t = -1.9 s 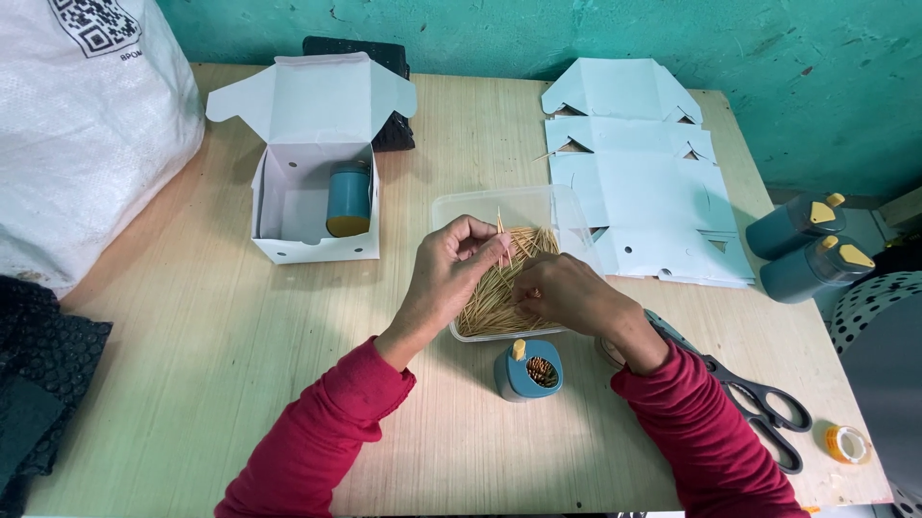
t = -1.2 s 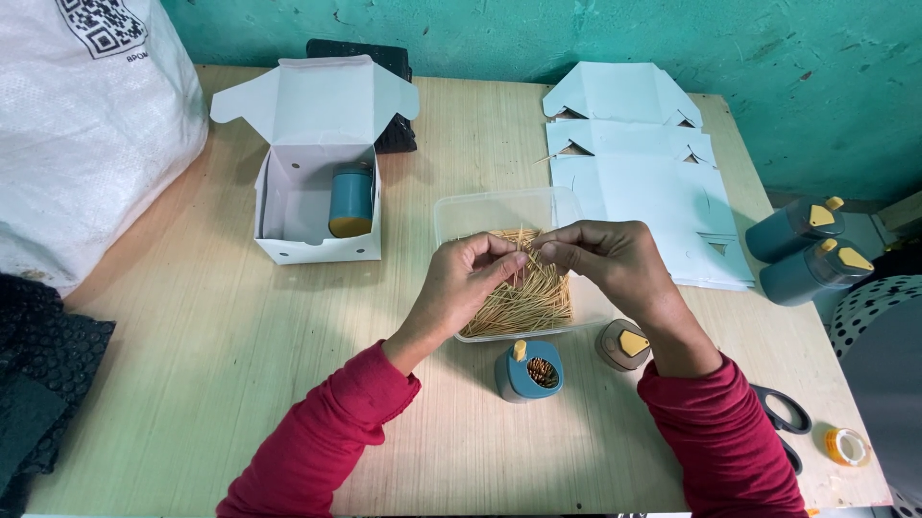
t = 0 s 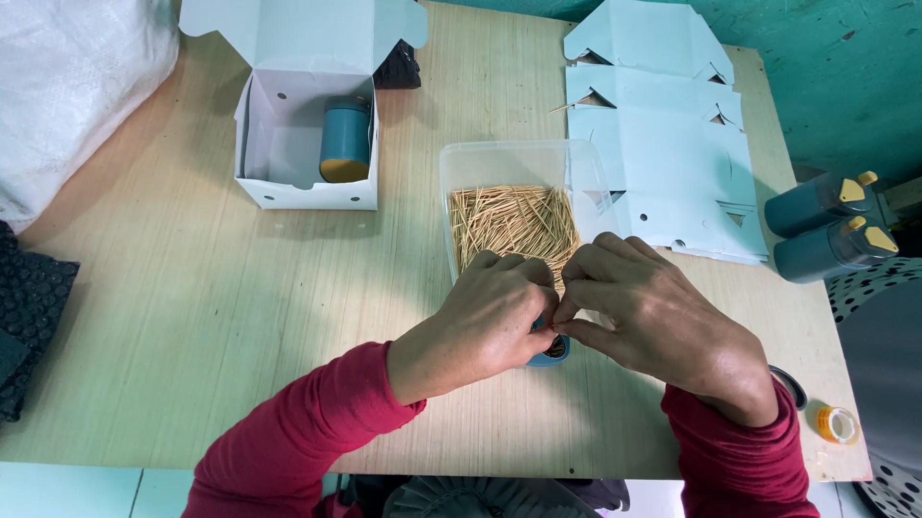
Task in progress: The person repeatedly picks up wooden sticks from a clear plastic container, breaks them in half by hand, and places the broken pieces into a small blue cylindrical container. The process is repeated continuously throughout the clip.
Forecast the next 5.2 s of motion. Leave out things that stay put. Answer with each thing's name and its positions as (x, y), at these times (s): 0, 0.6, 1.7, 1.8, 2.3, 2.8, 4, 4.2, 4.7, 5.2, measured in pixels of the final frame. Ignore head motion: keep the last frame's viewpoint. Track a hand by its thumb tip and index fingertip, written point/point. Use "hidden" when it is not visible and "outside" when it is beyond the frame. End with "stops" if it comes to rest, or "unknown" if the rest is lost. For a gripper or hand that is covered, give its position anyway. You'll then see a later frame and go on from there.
small bunch of wooden toothpicks: hidden hidden hidden hidden (544, 170) (513, 134) (548, 159) (527, 139) (527, 133) (547, 171)
left hand: (550, 324)/(545, 331) (524, 313)/(527, 300) (511, 265)/(516, 269) (515, 247)/(520, 254) (530, 168)/(535, 154) (522, 120)/(519, 131) (542, 175)/(548, 172) (522, 154)/(528, 151) (525, 147)/(532, 150) (538, 181)/(546, 182)
right hand: (554, 322)/(562, 320) (548, 319)/(551, 322) (565, 256)/(565, 254) (547, 247)/(551, 246) (559, 182)/(555, 180) (536, 218)/(532, 220) (546, 163)/(547, 152) (542, 197)/(537, 187) (531, 246)/(526, 248) (543, 197)/(544, 143)

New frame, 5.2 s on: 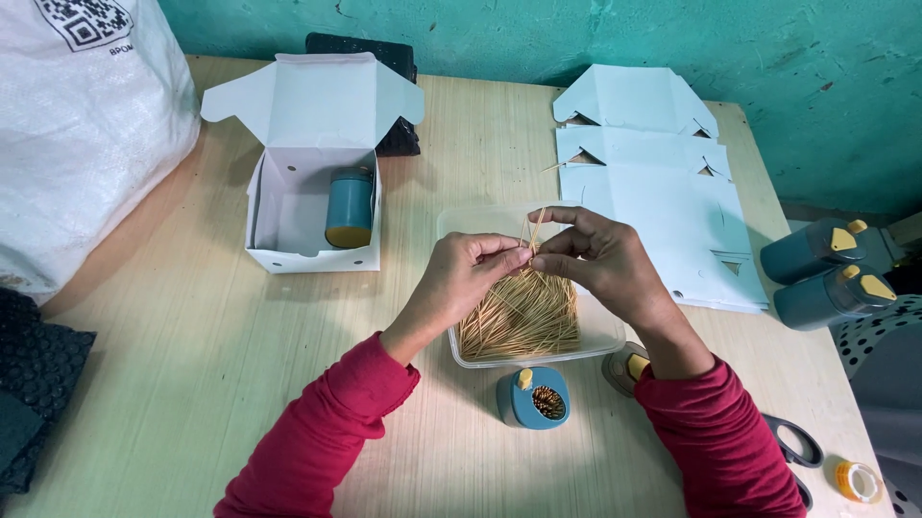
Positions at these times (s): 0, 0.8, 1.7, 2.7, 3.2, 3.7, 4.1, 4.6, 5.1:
small bunch of wooden toothpicks: (532, 245) (529, 274) (552, 351) (541, 377) hidden hidden hidden hidden hidden
left hand: (523, 254)/(532, 254) (531, 290)/(541, 292) (555, 369)/(553, 363) (520, 369)/(532, 364) (520, 371)/(531, 363) (520, 370)/(529, 362) (525, 372)/(534, 363) (508, 262)/(517, 261) (508, 251)/(511, 253)
right hand: (529, 270)/(528, 218) (532, 277)/(527, 264) (562, 354)/(558, 339) (547, 370)/(562, 377) (557, 376)/(565, 372) (555, 379)/(565, 361) (549, 391)/(558, 376) (547, 259)/(551, 261) (541, 243)/(545, 250)

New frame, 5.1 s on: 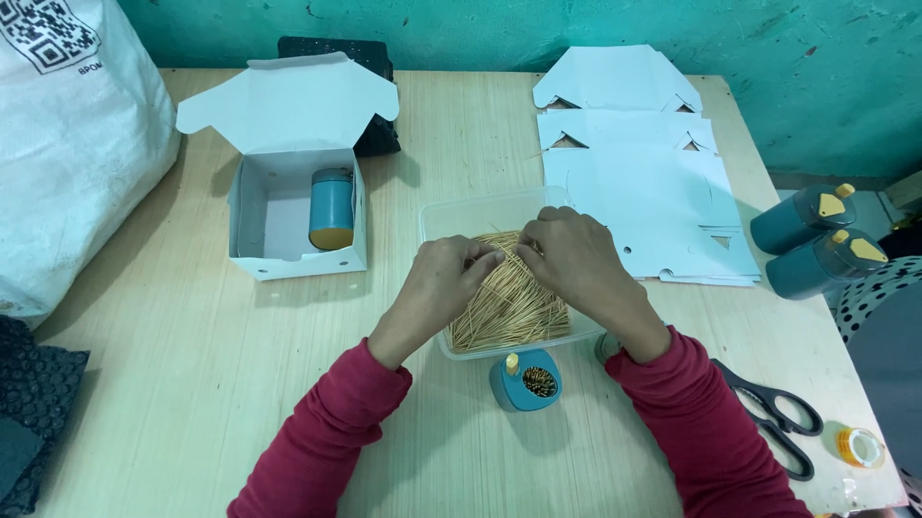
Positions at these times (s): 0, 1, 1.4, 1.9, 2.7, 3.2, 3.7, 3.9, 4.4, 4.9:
small bunch of wooden toothpicks: hidden (493, 222) (481, 232) (473, 222) (467, 223) (493, 240) (505, 246) (507, 249) (496, 248) (542, 301)
left hand: (493, 257)/(498, 258) (482, 235)/(486, 233) (480, 227)/(485, 226) (474, 228)/(482, 230) (468, 228)/(475, 231) (491, 241)/(497, 242) (506, 250)/(510, 244) (508, 261)/(513, 252) (508, 258)/(509, 256) (537, 314)/(541, 308)
right hand: (526, 246)/(532, 252) (518, 231)/(519, 238) (489, 241)/(492, 244) (529, 256)/(534, 266) (504, 305)/(512, 302) (510, 259)/(507, 261) (509, 272)/(502, 274) (510, 276)/(506, 279) (501, 286)/(519, 275) (555, 287)/(552, 272)

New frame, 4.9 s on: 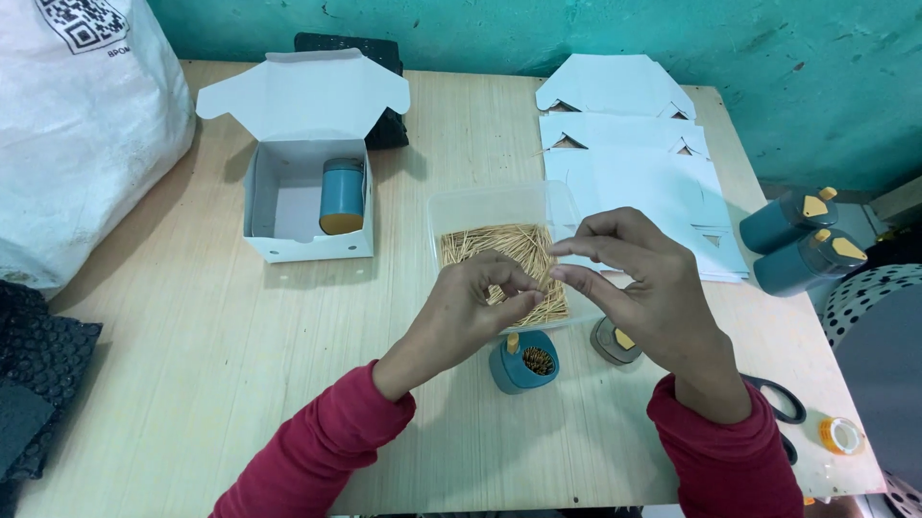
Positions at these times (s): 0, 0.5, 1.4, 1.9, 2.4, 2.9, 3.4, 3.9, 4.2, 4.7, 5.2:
small bunch of wooden toothpicks: (543, 285) (546, 345) (538, 357) hidden hidden hidden hidden hidden hidden hidden hidden
small bunch of wooden toothpicks: hidden hidden hidden hidden hidden hidden hidden hidden hidden (508, 244) (501, 218)
left hand: (538, 297)/(542, 292) (543, 358)/(540, 350) (513, 343)/(513, 334) (509, 343)/(512, 341) (511, 342)/(513, 341) (511, 341)/(515, 341) (513, 320)/(513, 317) (487, 239)/(499, 230) (490, 242)/(498, 234) (490, 243)/(494, 230) (499, 216)/(499, 214)
right hand: (556, 270)/(554, 256) (550, 343)/(559, 334) (539, 346)/(553, 355) (548, 354)/(553, 339) (537, 341)/(549, 331) (539, 346)/(547, 331) (549, 293)/(560, 289) (518, 269)/(512, 269) (526, 284)/(525, 286) (526, 246)/(517, 248) (498, 228)/(498, 228)

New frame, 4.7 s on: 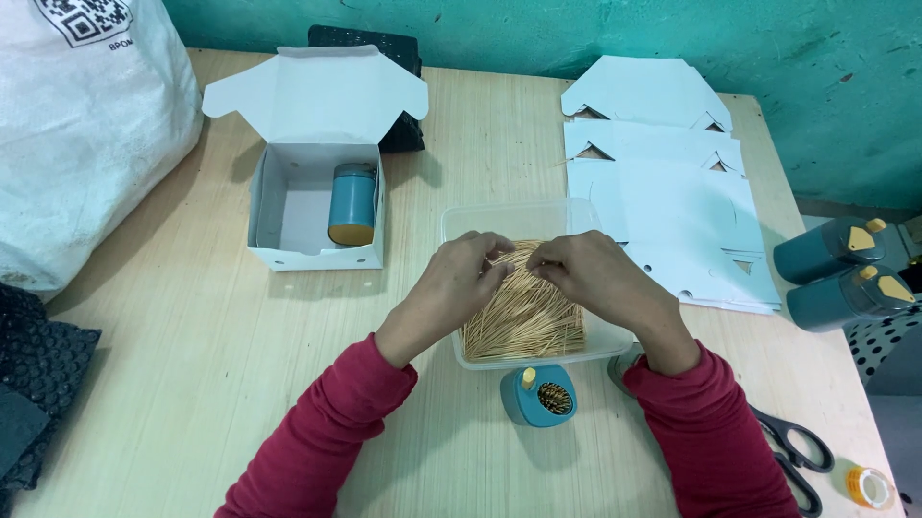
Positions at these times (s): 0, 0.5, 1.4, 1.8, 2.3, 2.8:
small bunch of wooden toothpicks: (523, 265) (519, 242) (543, 262) (530, 254) (530, 257) (550, 262)
left hand: (505, 265)/(509, 250) (516, 240)/(516, 237) (530, 268)/(539, 260) (527, 263)/(531, 256) (525, 265)/(530, 256) (530, 272)/(539, 266)
right hand: (542, 269)/(532, 268) (515, 253)/(514, 252) (560, 256)/(559, 255) (556, 238)/(556, 213) (550, 301)/(549, 303) (564, 260)/(563, 262)

